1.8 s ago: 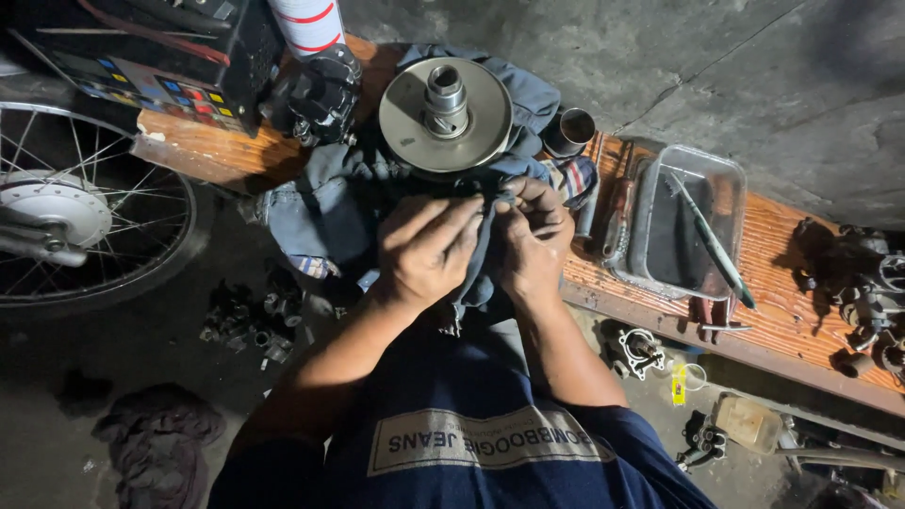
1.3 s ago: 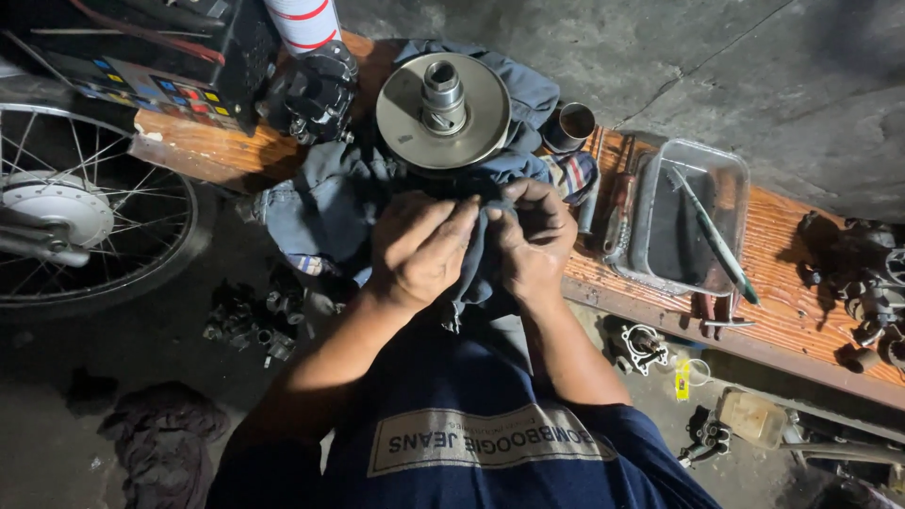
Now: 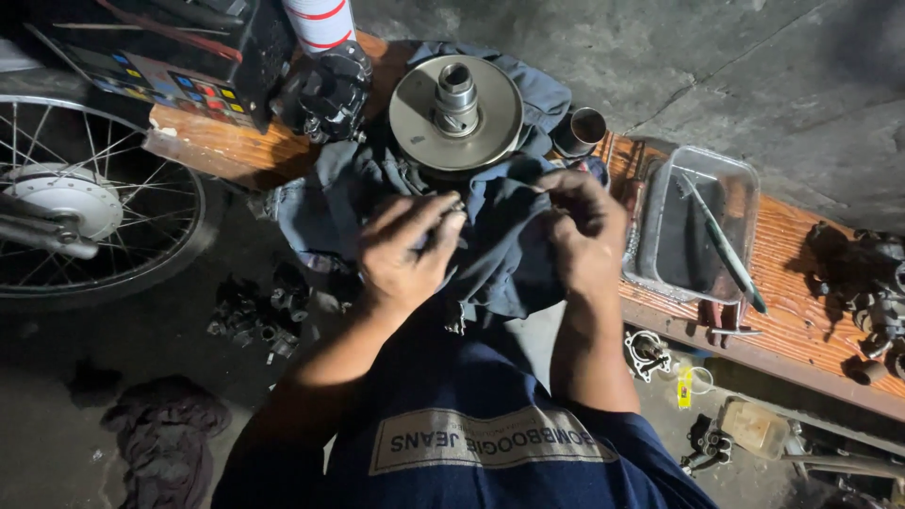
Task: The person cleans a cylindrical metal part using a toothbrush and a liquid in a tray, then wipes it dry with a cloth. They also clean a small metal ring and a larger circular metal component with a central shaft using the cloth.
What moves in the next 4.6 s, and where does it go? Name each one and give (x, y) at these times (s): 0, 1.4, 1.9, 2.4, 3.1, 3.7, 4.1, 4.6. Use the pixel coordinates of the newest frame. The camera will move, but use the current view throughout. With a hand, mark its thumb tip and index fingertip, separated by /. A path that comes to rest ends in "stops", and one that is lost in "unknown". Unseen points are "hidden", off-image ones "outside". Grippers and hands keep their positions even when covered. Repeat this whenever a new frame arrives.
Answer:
round metal pulley with central shaft: (455, 112) (455, 112) (461, 107) (465, 99) (510, 93) (503, 92) stops
blue-grey cloth: (474, 212) (485, 229) stops
small metal pin: (460, 206) (513, 174) (513, 169) (535, 150) (541, 102) (526, 95) stops
left hand: (456, 212)/(455, 198) (423, 157)/(415, 123) (413, 161)/(419, 110) (428, 132)/(423, 104) (506, 122)/(502, 88) stops
right hand: (543, 211)/(540, 182) (508, 179)/(517, 171) (512, 175)/(521, 166) (529, 154)/(544, 144) (545, 113)/(553, 104) (532, 106)/(537, 93) (534, 102)/(535, 83) (532, 100)/(549, 87)

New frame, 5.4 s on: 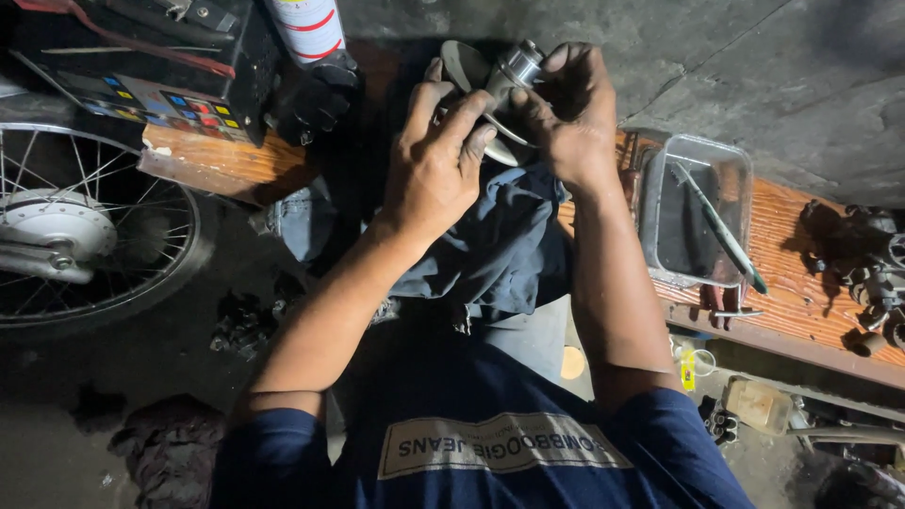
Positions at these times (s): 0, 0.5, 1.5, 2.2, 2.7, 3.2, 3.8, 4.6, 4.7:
round metal pulley with central shaft: (491, 98) (488, 99) (479, 88) (468, 71) (480, 83) (465, 115) (461, 123) stops
left hand: (488, 131)/(492, 99) (488, 120)/(451, 61) (497, 130)/(405, 54) (501, 156)/(487, 81) (530, 159)/(438, 48) (467, 116)/(471, 68) (464, 103)/(483, 86) (464, 126)/(468, 83) (469, 133)/(445, 53)
right hand: (516, 99)/(551, 70) (518, 100)/(551, 69) (516, 95)/(535, 40) (516, 106)/(551, 43) (539, 121)/(539, 53) (501, 117)/(489, 91) (490, 129)/(486, 99) (505, 127)/(510, 111) (531, 110)/(532, 97)

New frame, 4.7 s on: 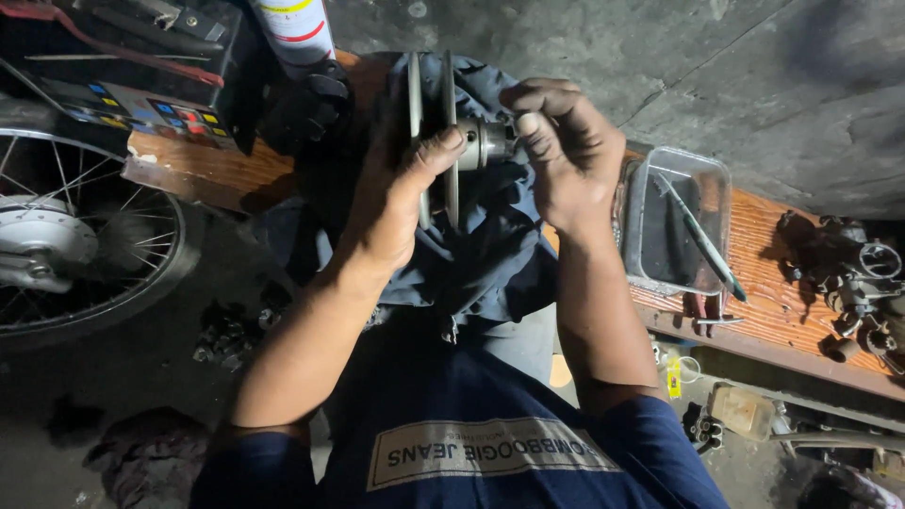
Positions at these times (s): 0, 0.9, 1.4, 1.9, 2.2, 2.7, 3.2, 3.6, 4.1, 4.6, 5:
round metal pulley with central shaft: (447, 141) (368, 121) (364, 125) (375, 106) (390, 116) (392, 117) (361, 102) (395, 125) (390, 126) (351, 126) (354, 130)
blue-grey cloth: (458, 246) (458, 246) (437, 218) (430, 219) (428, 225) (430, 228) (427, 226) (427, 227) (431, 226) (410, 227) (405, 231)
left hand: (456, 145)/(431, 64) (308, 125)/(335, 83) (309, 133)/(311, 107) (340, 128)/(354, 114) (363, 135)/(380, 112) (365, 141)/(387, 126) (316, 132)/(334, 82) (352, 141)/(373, 122) (350, 136)/(369, 124) (324, 157)/(317, 119) (338, 160)/(332, 126)
right hand: (517, 122)/(518, 108) (488, 187)/(493, 172) (481, 233)/(477, 227) (478, 268)/(462, 259) (476, 287)/(459, 269) (457, 317)/(445, 295) (445, 319)/(444, 307) (443, 315)/(439, 304) (448, 314)/(445, 301) (424, 309)/(411, 283) (418, 311)/(414, 291)

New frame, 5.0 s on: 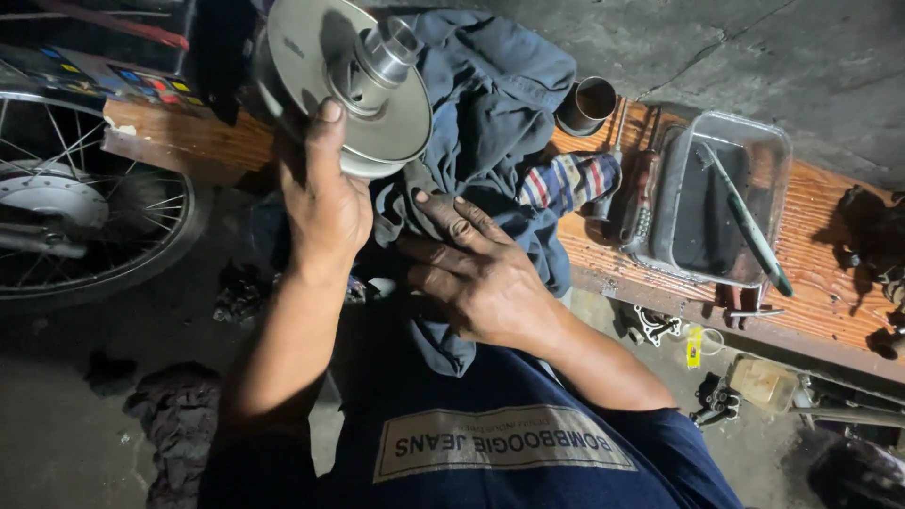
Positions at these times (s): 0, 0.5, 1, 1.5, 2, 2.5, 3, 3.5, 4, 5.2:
round metal pulley with central shaft: (348, 82) (373, 77) (363, 78) (376, 78) (378, 81) (376, 90) (409, 54) (400, 69) (397, 72) (414, 74)
blue-grey cloth: (407, 209) (439, 190) (442, 216) (459, 213) (452, 215) (452, 213) (454, 203) (443, 203) (435, 205) (474, 202)
left hand: (328, 122)/(322, 76) (348, 119)/(346, 82) (340, 118)/(331, 60) (358, 123)/(361, 80) (373, 129)/(368, 92) (373, 131)/(357, 87) (369, 73)/(367, 21) (353, 100)/(313, 68) (370, 120)/(322, 65) (377, 139)/(350, 82)
right hand: (424, 294)/(420, 271) (408, 296)/(401, 274) (491, 220)/(468, 185) (573, 130)/(576, 121) (517, 215)/(532, 218) (543, 205)/(546, 200) (547, 239)/(537, 221) (508, 226)/(509, 220) (523, 187)/(522, 172) (614, 155)/(625, 130)

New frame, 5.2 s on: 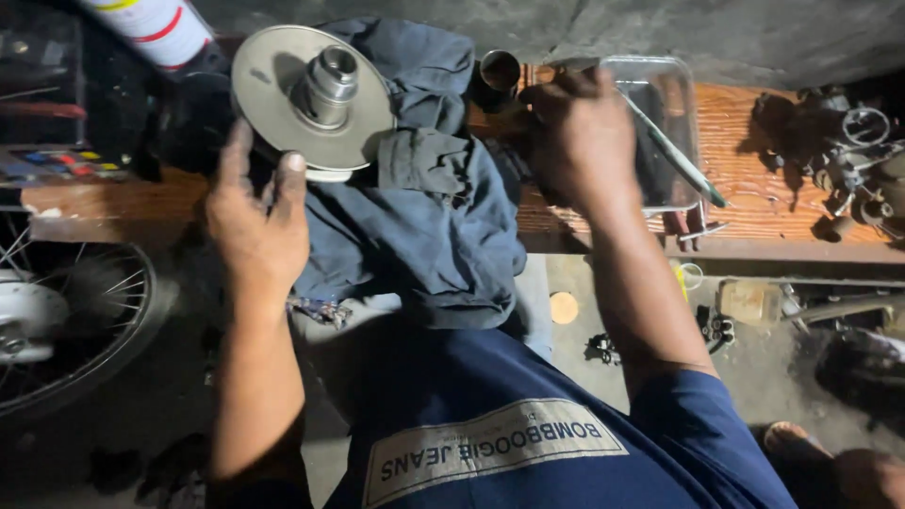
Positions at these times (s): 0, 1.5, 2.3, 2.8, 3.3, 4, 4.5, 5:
green and white toothbrush: (670, 148) (670, 148) (670, 148) (670, 148) (670, 148) (670, 148) (686, 149) (619, 161)
small metal pin: hidden hidden hidden (714, 146) (746, 143) (736, 141) (710, 133) (590, 144)
left hand: (296, 167)/(253, 122) (333, 186)/(273, 141) (327, 187)/(270, 145) (328, 192)/(271, 147) (334, 189)/(277, 141) (327, 191)/(272, 144) (334, 191)/(274, 147) (319, 196)/(256, 152)
right hand: (525, 125)/(528, 100) (677, 182)/(663, 143) (683, 158)/(687, 137) (715, 157)/(727, 140) (771, 151)/(763, 130) (735, 152)/(753, 140) (721, 128)/(744, 126) (658, 105)/(664, 116)

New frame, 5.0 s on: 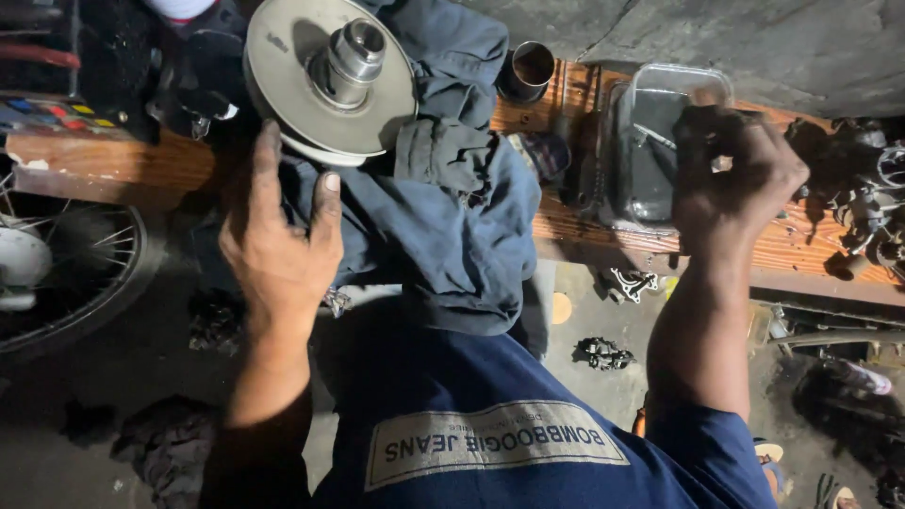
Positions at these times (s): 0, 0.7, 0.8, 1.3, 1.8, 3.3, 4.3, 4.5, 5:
round metal pulley with central shaft: (331, 75) (310, 59) stops
blue-grey cloth: (417, 195) (417, 195) (417, 195) (417, 217) (411, 216) (410, 209) stops
small metal pin: (620, 149) (425, 150) (419, 150) (393, 160) (396, 159) (384, 159) hidden hidden hidden
left hand: (330, 179)/(267, 127) (398, 170)/(388, 152) (397, 174)/(369, 137) (387, 170)/(371, 145) (389, 174)/(375, 148) (368, 169)/(379, 154) (383, 164)/(389, 163) (362, 154)/(376, 153) (365, 157)/(373, 155)
right hand: (695, 115)/(699, 127) (425, 152)/(431, 142) (415, 155)/(424, 146) (401, 163)/(408, 155) (406, 161)/(408, 166) (392, 171)/(397, 165) (390, 163)/(401, 166) (387, 161)/(393, 162) (384, 167)/(399, 149)

